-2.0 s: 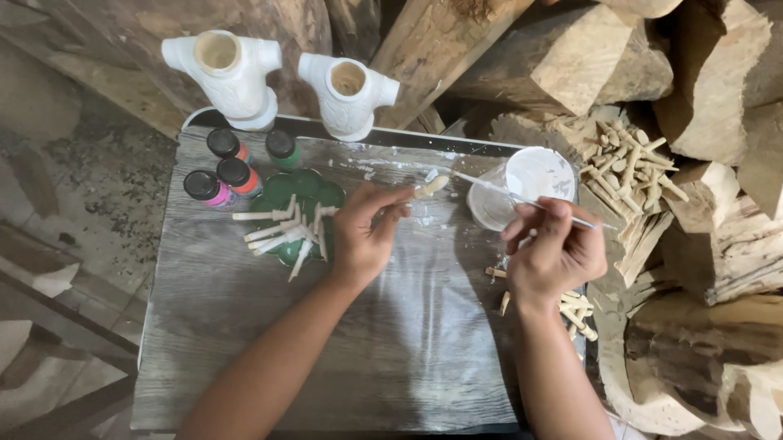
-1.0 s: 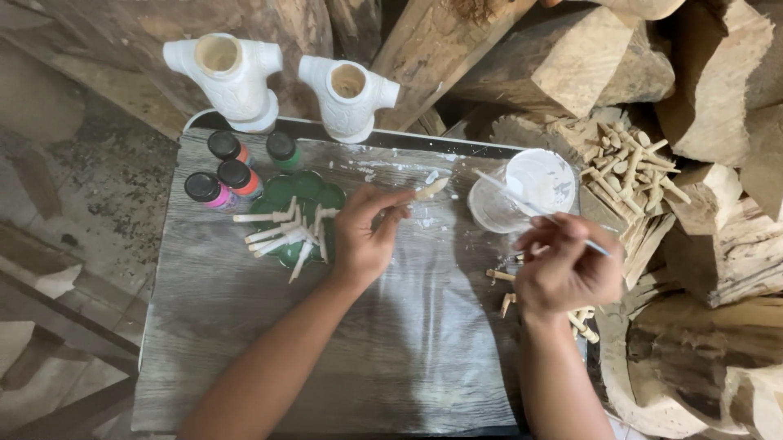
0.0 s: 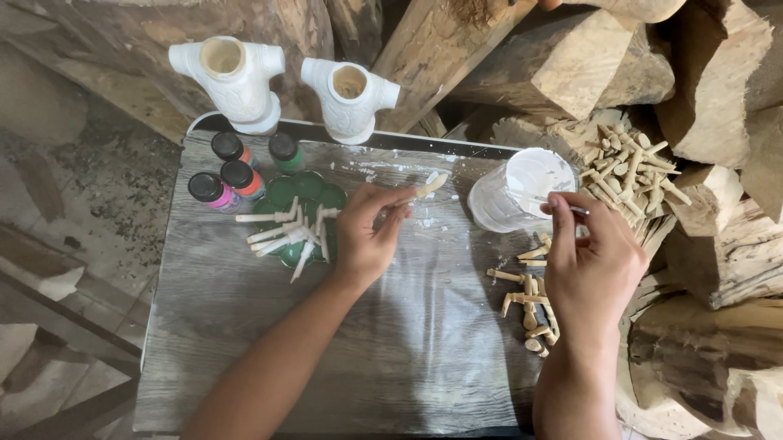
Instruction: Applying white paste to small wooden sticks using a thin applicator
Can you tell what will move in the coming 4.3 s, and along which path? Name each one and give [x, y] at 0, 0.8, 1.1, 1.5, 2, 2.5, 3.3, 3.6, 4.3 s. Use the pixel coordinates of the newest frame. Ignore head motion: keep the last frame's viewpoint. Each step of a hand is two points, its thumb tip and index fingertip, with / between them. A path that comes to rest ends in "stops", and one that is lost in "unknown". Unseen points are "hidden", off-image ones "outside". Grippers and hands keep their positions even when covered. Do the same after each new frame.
thin paintbrush applicator with blue handle: [557, 205] [575, 194] [598, 196] [545, 198] [606, 196] [620, 201] [522, 203] [521, 203] [520, 213]
right hand: [557, 199]/[557, 200] [597, 186]/[579, 189] [634, 190]/[610, 196] [540, 193]/[534, 202] [647, 192]/[612, 199] [682, 208]/[639, 205] [565, 206]/[541, 206] [564, 206]/[540, 206] [562, 213]/[538, 214]

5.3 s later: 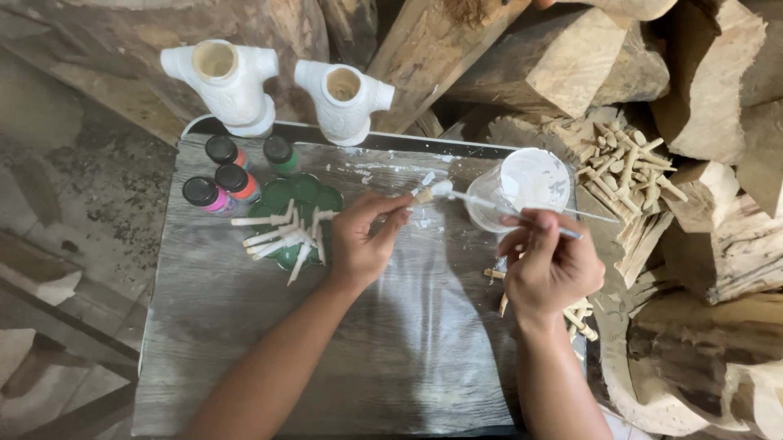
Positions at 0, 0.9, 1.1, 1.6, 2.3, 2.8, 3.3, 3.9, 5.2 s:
thin paintbrush applicator with blue handle: [514, 214] [515, 212] [527, 210] [515, 211] [514, 214] [505, 221] [497, 224] [504, 222] [489, 225]
right hand: [554, 220]/[530, 218] [563, 211]/[539, 219] [577, 208]/[547, 210] [556, 215]/[533, 217] [552, 220]/[530, 222] [535, 220]/[518, 224] [526, 224]/[510, 227] [536, 222]/[517, 226] [519, 232]/[503, 234]

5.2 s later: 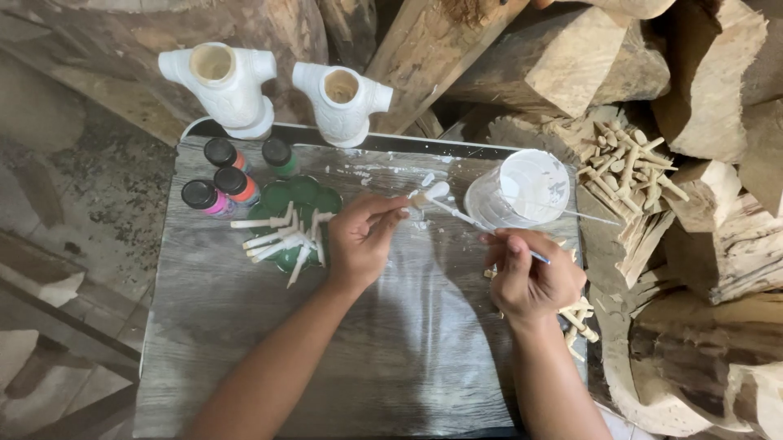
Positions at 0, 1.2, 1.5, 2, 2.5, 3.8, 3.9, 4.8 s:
right hand: [517, 236]/[501, 237] [511, 247]/[498, 241] [511, 254]/[498, 246] [516, 246]/[501, 240] [542, 244]/[516, 240] [511, 237]/[496, 235] [512, 241]/[496, 238] [522, 261]/[502, 250]

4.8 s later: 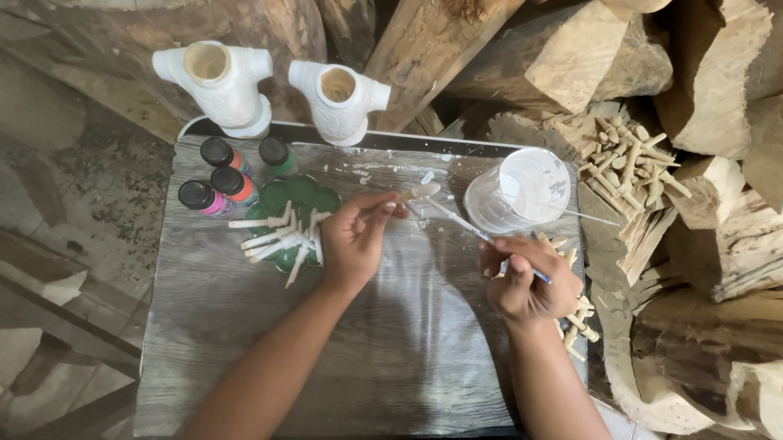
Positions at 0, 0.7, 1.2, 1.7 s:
right hand: [520, 262]/[500, 250] [524, 263]/[504, 251] [516, 260]/[497, 248] [537, 255]/[516, 250]

